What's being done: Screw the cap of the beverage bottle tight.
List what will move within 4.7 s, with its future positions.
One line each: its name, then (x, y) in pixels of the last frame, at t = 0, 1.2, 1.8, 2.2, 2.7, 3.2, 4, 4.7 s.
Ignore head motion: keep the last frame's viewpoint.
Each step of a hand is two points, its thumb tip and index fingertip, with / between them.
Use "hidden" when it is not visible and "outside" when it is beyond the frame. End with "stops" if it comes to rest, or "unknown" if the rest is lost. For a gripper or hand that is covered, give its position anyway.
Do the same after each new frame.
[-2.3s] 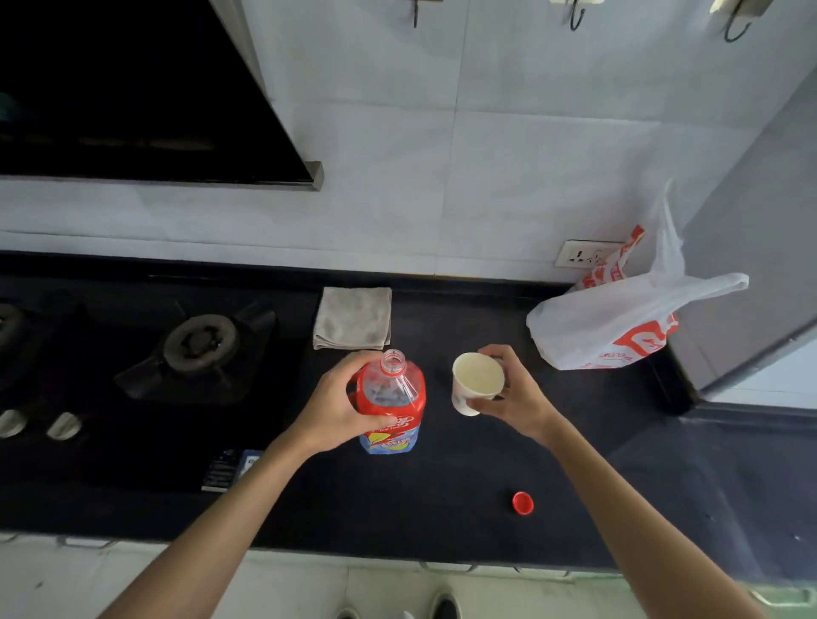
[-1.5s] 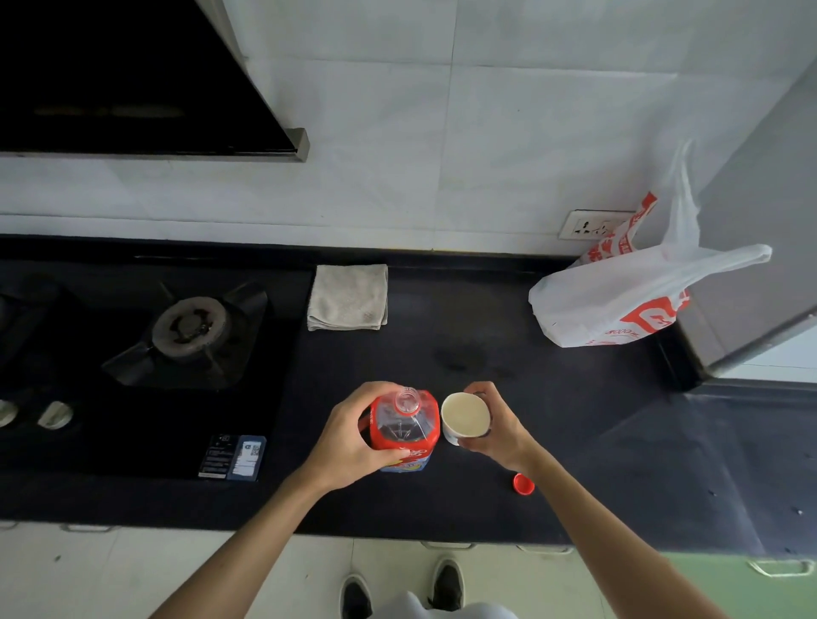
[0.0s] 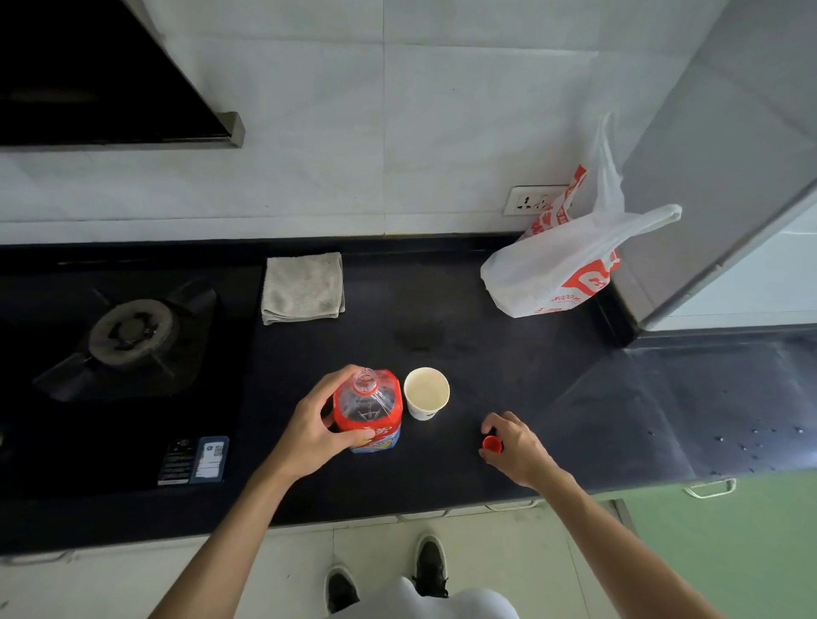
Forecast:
red bottle cap: (492, 444) (357, 382) (355, 382) (354, 388) (355, 384) (353, 388) (354, 387) (358, 376)
left hand: (373, 433)/(361, 372) (372, 430)/(359, 373) (373, 431)/(361, 373) (375, 431)/(361, 375) (374, 430)/(361, 372) (375, 430)/(360, 372) (377, 432)/(360, 374) (345, 451)/(333, 389)
right hand: (481, 449)/(484, 433) (364, 387)/(348, 367) (341, 392)/(362, 367) (364, 395)/(334, 367) (338, 387)/(376, 365) (353, 392)/(353, 363) (353, 395)/(369, 376) (353, 430)/(356, 369)

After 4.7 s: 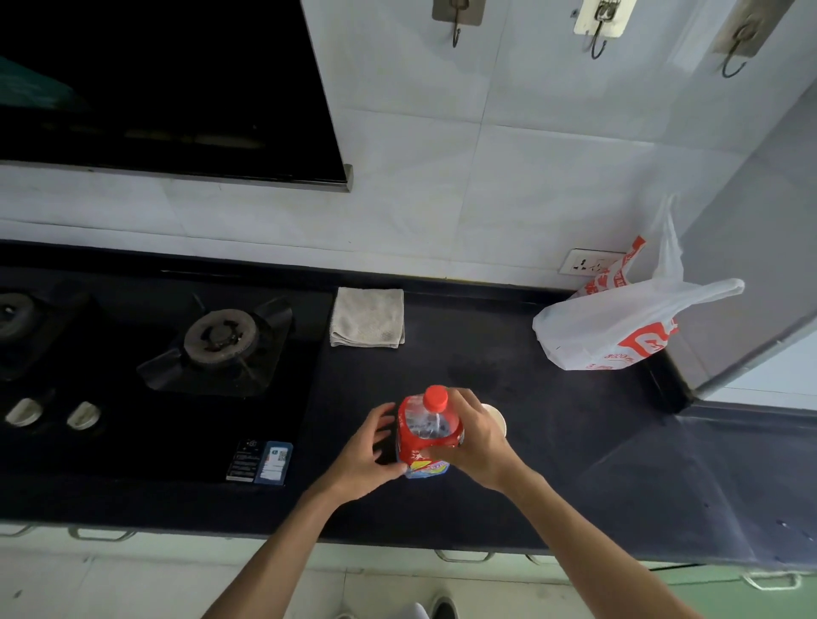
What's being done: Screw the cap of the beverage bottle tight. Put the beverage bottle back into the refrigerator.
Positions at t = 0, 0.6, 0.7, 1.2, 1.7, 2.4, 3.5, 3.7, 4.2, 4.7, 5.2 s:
red-labeled iced tea bottle: (428, 437) (365, 300) (357, 277) (350, 291) (163, 522) hidden hidden hidden hidden hidden hidden
red bottle cap: (437, 397) (383, 202) (372, 162) (341, 116) hidden hidden hidden hidden hidden hidden hidden
left hand: (409, 470)/(400, 411) (290, 315)/(340, 331) (272, 300)/(328, 316) (222, 328)/(296, 334) outside/(130, 484) unknown
right hand: (422, 450)/(429, 392) (369, 296)/(386, 223) (361, 265)/(375, 186) (348, 262)/(335, 151) (88, 449)/outside unknown

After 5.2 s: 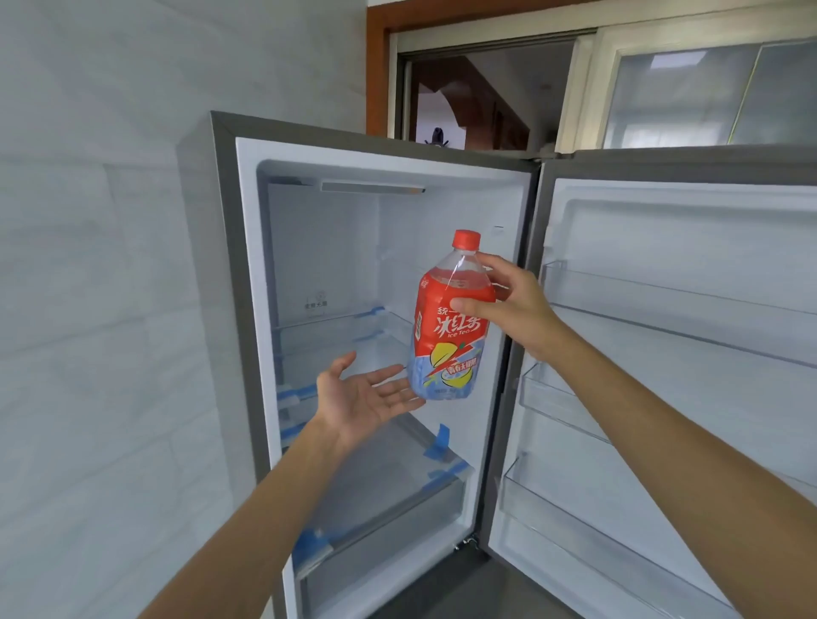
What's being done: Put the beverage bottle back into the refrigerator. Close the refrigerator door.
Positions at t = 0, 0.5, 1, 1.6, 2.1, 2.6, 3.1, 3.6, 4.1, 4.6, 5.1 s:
red-labeled iced tea bottle: (452, 324) (397, 301) (374, 295) (362, 307) (358, 305) stops
red bottle cap: (466, 240) (400, 233) (374, 240) (357, 258) stops
left hand: (367, 351)/(405, 372) (332, 334)/(364, 348) (320, 322)/(344, 334) (316, 322)/(333, 335) (315, 316)/(330, 331) (314, 317)/(331, 331) (346, 329)/(335, 334) (357, 386)/(336, 366) (374, 417)/(350, 388) (421, 477)/(382, 434) (480, 589)/(415, 526)
right hand: (450, 297)/(462, 256) (395, 282)/(401, 247) (373, 279)/(375, 253) (359, 293)/(359, 267) (356, 291)/(357, 267) (352, 291)/(353, 268) (358, 313)/(368, 293) (386, 379)/(385, 345) (416, 417)/(416, 377) (479, 470)/(465, 410) (548, 573)/(514, 475)

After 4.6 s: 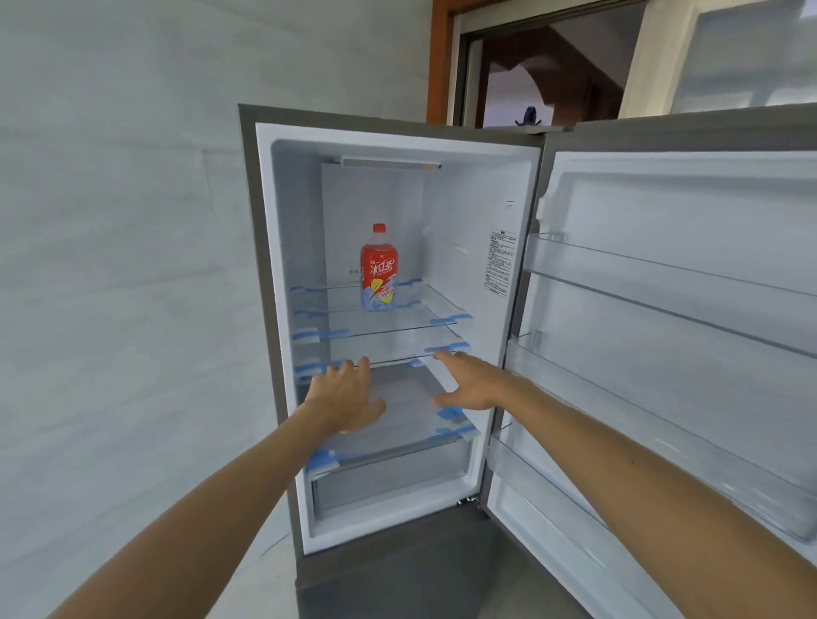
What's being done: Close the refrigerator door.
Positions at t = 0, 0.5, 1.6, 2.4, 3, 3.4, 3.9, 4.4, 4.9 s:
gray upper refrigerator door: (670, 370) (670, 370) (670, 370) (670, 370) (658, 371) (662, 388) (625, 423) (501, 404) (459, 395)
left hand: (381, 399)/(361, 364) (391, 473)/(358, 423) outside/(572, 517) outside outside outside (787, 585)/(754, 459) (519, 528)/(439, 422) (404, 451)/(334, 370)
right hand: (431, 402)/(437, 357) (451, 477)/(453, 407) outside/(719, 558) outside outside outside outside/(796, 423) (534, 475)/(564, 339) (394, 324)/(422, 198)

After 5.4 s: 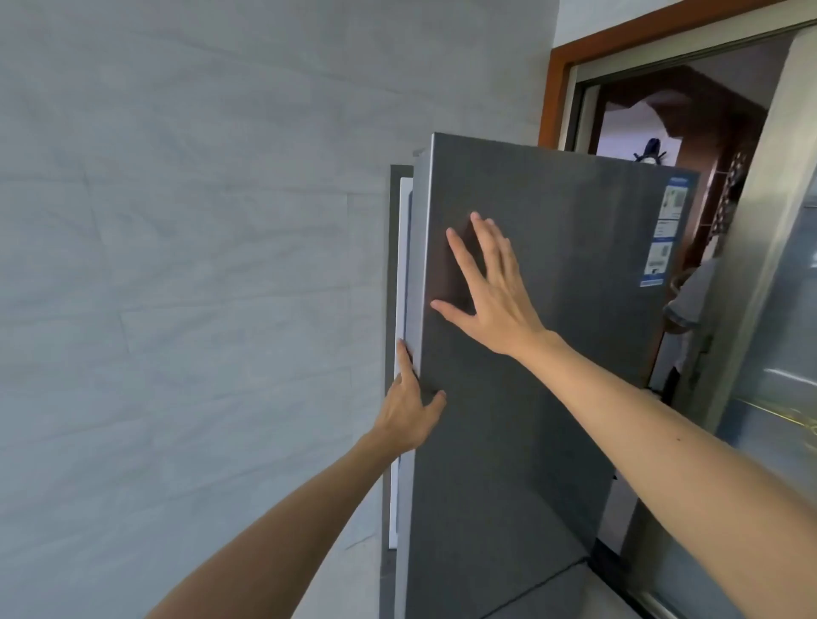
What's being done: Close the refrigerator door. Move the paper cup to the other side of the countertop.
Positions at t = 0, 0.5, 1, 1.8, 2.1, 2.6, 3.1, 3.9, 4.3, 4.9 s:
gray upper refrigerator door: (530, 370) (529, 341) (517, 317) (514, 307) (520, 316) (509, 344) (509, 344) hidden hidden hidden
left hand: (445, 388)/(399, 335) (426, 370)/(391, 321) (417, 352)/(387, 317) (414, 346)/(386, 316) (400, 353)/(379, 312) (244, 441)/(219, 408) outside unknown
right hand: (434, 298)/(454, 230) (412, 282)/(428, 229) (401, 273)/(405, 230) (398, 271)/(401, 229) (399, 274)/(403, 230) (321, 395)/(312, 352) (93, 577)/(102, 490) unknown

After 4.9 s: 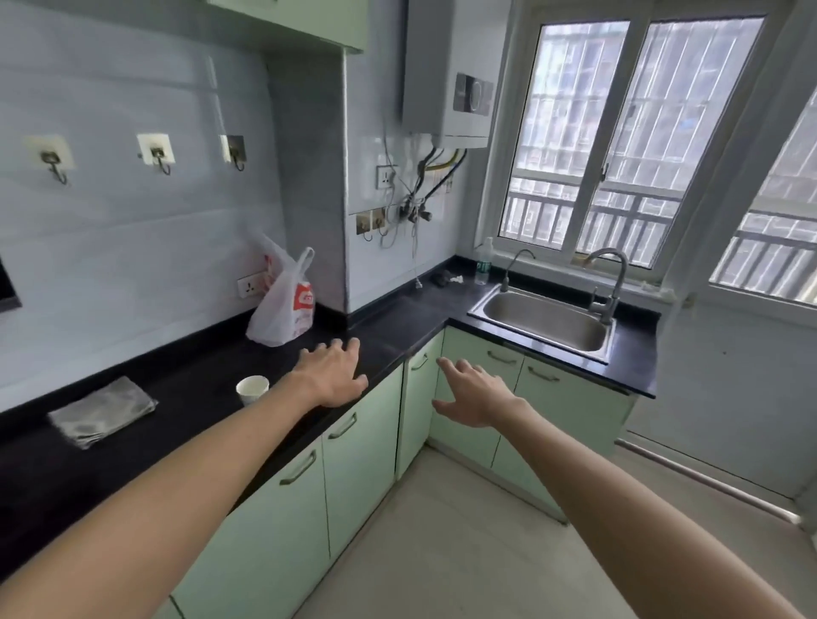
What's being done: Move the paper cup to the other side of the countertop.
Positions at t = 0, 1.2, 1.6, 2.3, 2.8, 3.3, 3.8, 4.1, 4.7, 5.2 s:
white paper cup: (253, 391) (253, 391) (253, 391) (253, 391) (250, 388) (209, 360) (119, 386) (16, 433) outside outside
left hand: (366, 373)/(352, 335) (183, 383)/(167, 366) (207, 392)/(190, 380) (252, 410)/(229, 392) (253, 408)/(231, 392) (168, 380)/(188, 378) (57, 418)/(92, 414) outside outside unknown
right hand: (433, 402)/(439, 354) (254, 357)/(261, 327) (259, 369)/(261, 344) (260, 402)/(251, 369) (250, 404)/(248, 373) (208, 376)/(203, 344) (118, 404)/(105, 368) (15, 455)/outside outside outside

